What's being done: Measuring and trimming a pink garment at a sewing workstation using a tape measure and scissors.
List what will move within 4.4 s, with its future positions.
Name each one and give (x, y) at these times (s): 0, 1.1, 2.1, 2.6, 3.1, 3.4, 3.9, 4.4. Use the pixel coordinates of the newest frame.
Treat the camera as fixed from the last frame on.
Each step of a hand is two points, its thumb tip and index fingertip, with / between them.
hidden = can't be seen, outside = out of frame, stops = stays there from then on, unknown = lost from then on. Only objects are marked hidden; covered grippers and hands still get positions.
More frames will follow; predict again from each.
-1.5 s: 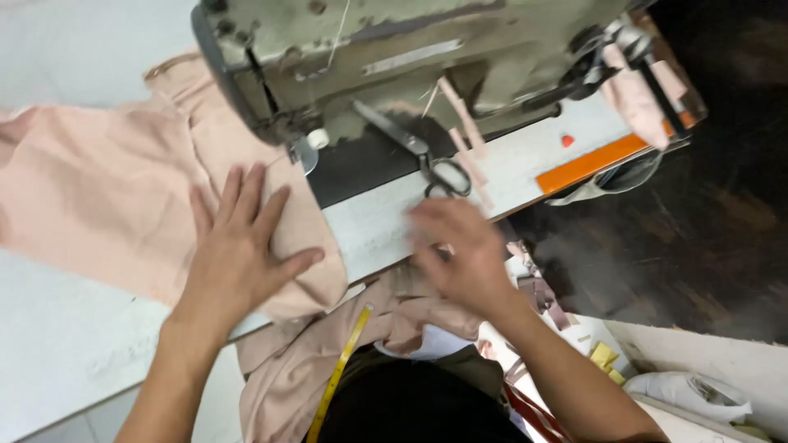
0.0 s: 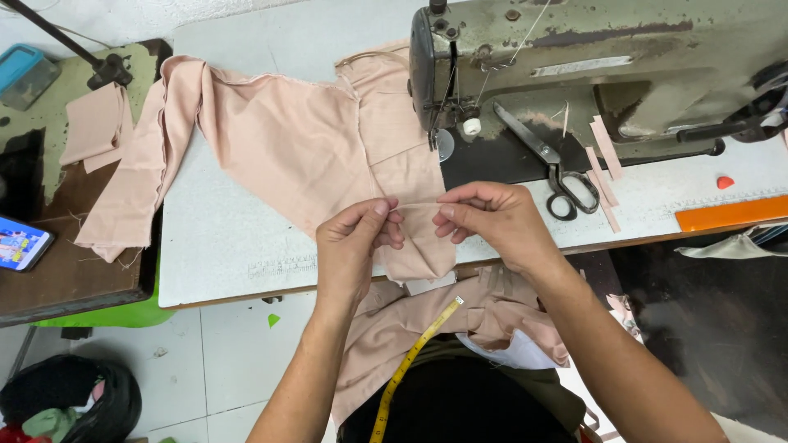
pink garment piece with zipper: (289, 141) (289, 141) (292, 121) (295, 119) (294, 121) (295, 119) (280, 113) (294, 169)
narrow pink fabric strip: (417, 206) (426, 209) (409, 154) hidden hidden hidden hidden hidden
left hand: (383, 202)/(393, 199) (419, 214)/(424, 206) (407, 160)/(397, 157) (417, 168)/(410, 169) (417, 165)/(412, 162) (423, 164)/(423, 163) (370, 107)/(388, 102) (276, 261)/(279, 237)
right hand: (442, 212)/(437, 201) (442, 219)/(437, 198) (432, 207)/(429, 179) (435, 212)/(432, 187) (433, 213)/(436, 190) (429, 207)/(436, 184) (416, 237)/(408, 203) (419, 252)/(415, 250)

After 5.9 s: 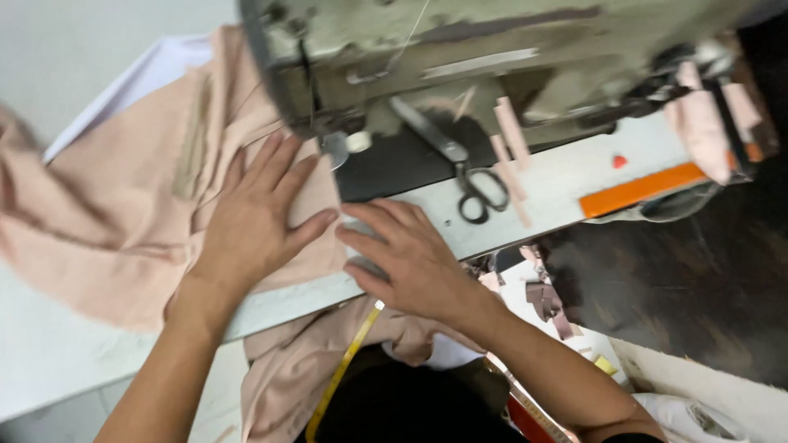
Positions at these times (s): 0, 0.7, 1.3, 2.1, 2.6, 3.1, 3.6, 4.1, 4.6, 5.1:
pink garment piece with zipper: (154, 197) (176, 233) (176, 233) (121, 207) (118, 208) (156, 197) (194, 198) (134, 188) (139, 200) (133, 195)
yellow tape measure: (341, 367) outside (348, 339) (344, 288) (348, 277) (337, 278) (325, 270) (363, 303) (372, 303) (364, 309)
red tailor's chalk: (619, 161) (619, 161) (619, 161) (619, 161) (619, 161) (619, 161) (617, 166) (428, 208) (330, 218) hidden
left hand: (334, 220)/(315, 159) (361, 359)/(345, 354) (334, 249)/(337, 237) (329, 219)/(319, 180) (333, 214)/(318, 171) (344, 222)/(332, 172) (341, 245)/(334, 184) (343, 260)/(318, 182) (339, 258)/(312, 184) (337, 264)/(309, 189)
right hand: (348, 265)/(335, 237) (371, 364)/(374, 374) (366, 319)/(353, 287) (342, 281)/(337, 250) (343, 276)/(340, 245) (391, 252)/(389, 232) (627, 165)/(638, 147) (422, 221)/(417, 206) (331, 221)/(316, 218) (412, 220)/(380, 220)

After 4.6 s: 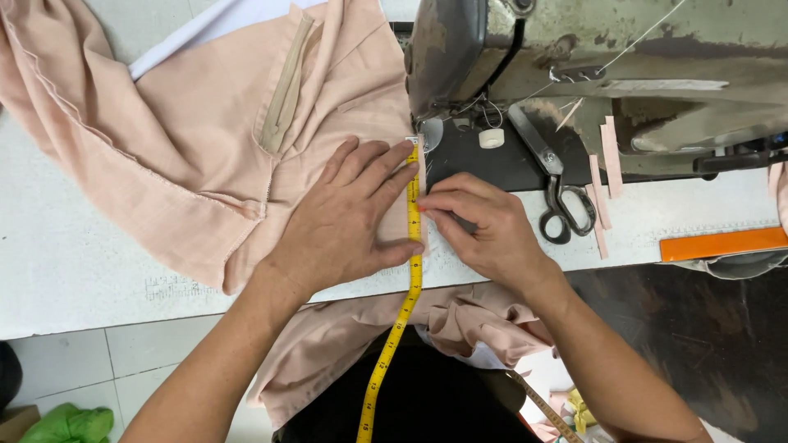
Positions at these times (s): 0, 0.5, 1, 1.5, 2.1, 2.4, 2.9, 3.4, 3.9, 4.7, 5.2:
pink garment piece with zipper: (209, 135) (205, 128) (198, 133) (203, 105) (235, 101) (213, 86) (213, 86) (213, 86) (213, 86) (203, 81) (202, 86)
yellow tape measure: (414, 293) (404, 297) (345, 350) stops
red tailor's chalk: (421, 206) hidden hidden hidden (681, 195) stops
narrow pink fabric strip: (598, 226) (598, 226) (598, 226) (598, 226) (599, 227) (598, 246) (477, 257) (425, 243) (402, 165) (400, 146) hidden
left hand: (426, 250)/(416, 166) (427, 257)/(415, 172) (425, 231)/(400, 138) (433, 191)/(402, 95) (440, 229)/(423, 142) (447, 276)/(451, 224) (460, 251)/(470, 219) (401, 245)/(411, 241) (388, 176)/(390, 166) (406, 147)/(403, 142) (402, 135)/(394, 140)
right hand: (430, 211)/(416, 204) (523, 232)/(487, 223) (685, 192)/(697, 177) (695, 188)/(712, 171) (601, 275)/(632, 243) (616, 285)/(624, 273) (535, 281)/(523, 278) (469, 262)/(461, 257) (438, 211)/(437, 180) (416, 211)/(421, 172) (417, 212)/(420, 172)

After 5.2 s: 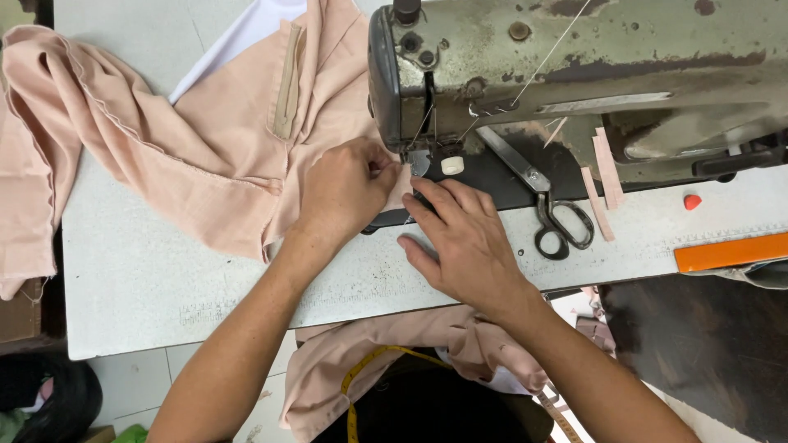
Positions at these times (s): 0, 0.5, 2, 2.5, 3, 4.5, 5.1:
pink garment piece with zipper: (228, 141) (230, 142) (230, 122) (226, 104) (225, 111) (168, 212) (169, 251)
metal scissors: (540, 187) (540, 187) (540, 187) (540, 187) (540, 187) (420, 279) (517, 212)
left hand: (390, 168)/(385, 172) (388, 159)/(382, 169) (402, 177)/(390, 138) (398, 156)/(389, 107) (395, 145)/(393, 70) (322, 228)/(290, 175) (288, 184)/(249, 155)

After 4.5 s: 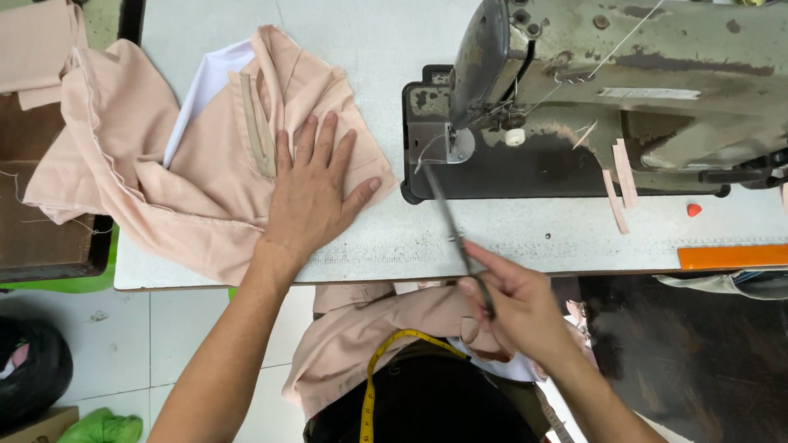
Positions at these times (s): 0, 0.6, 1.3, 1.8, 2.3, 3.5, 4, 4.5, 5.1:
pink garment piece with zipper: (215, 166) (211, 202) (221, 215) (103, 270) (340, 373) hidden hidden hidden hidden
pink garment piece with white pocket: (400, 317) (400, 317) (444, 314) (418, 306) (268, 176) (432, 290) (448, 304) (438, 296) (532, 367)
metal scissors: (458, 241) (546, 192) (531, 186) stops
left hand: (381, 181)/(355, 135) (351, 142)/(319, 113) (310, 188)/(316, 172) (38, 337)/(46, 317) outside/(368, 438) (392, 336)/(393, 299) unknown
right hand: (468, 287)/(466, 247) (530, 224)/(535, 193) (518, 350)/(519, 318) (465, 302)/(460, 291) (189, 63)/(228, 27) (414, 318)/(411, 255) (543, 365)/(529, 316) (385, 282)/(384, 284) (617, 410)/(591, 396)

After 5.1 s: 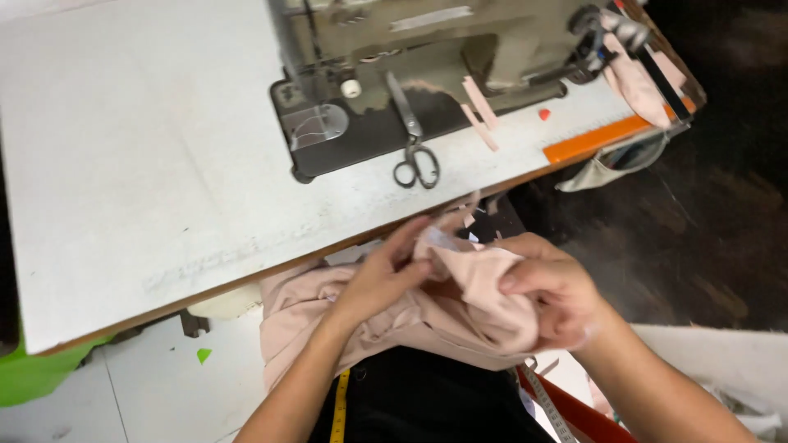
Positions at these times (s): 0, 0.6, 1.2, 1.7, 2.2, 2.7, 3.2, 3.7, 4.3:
pink garment piece with white pocket: (468, 295) (431, 263) (325, 242) (265, 261) (277, 279) (299, 278) (292, 255) (145, 343) (265, 228)
left hand: (438, 268)/(424, 212) (366, 278)/(400, 257) (311, 385)/(304, 321) (134, 367)/(146, 359) outside outside (95, 336)/(113, 347) (70, 324)/(72, 317) (297, 160)/(299, 154)
right hand: (509, 284)/(489, 282) (453, 183)/(420, 179) (310, 167)/(292, 165) (282, 186)/(259, 158) (308, 210)/(292, 200) (331, 209)/(317, 201) (343, 189)/(326, 176) (233, 287)/(224, 292) (321, 166)/(300, 147)

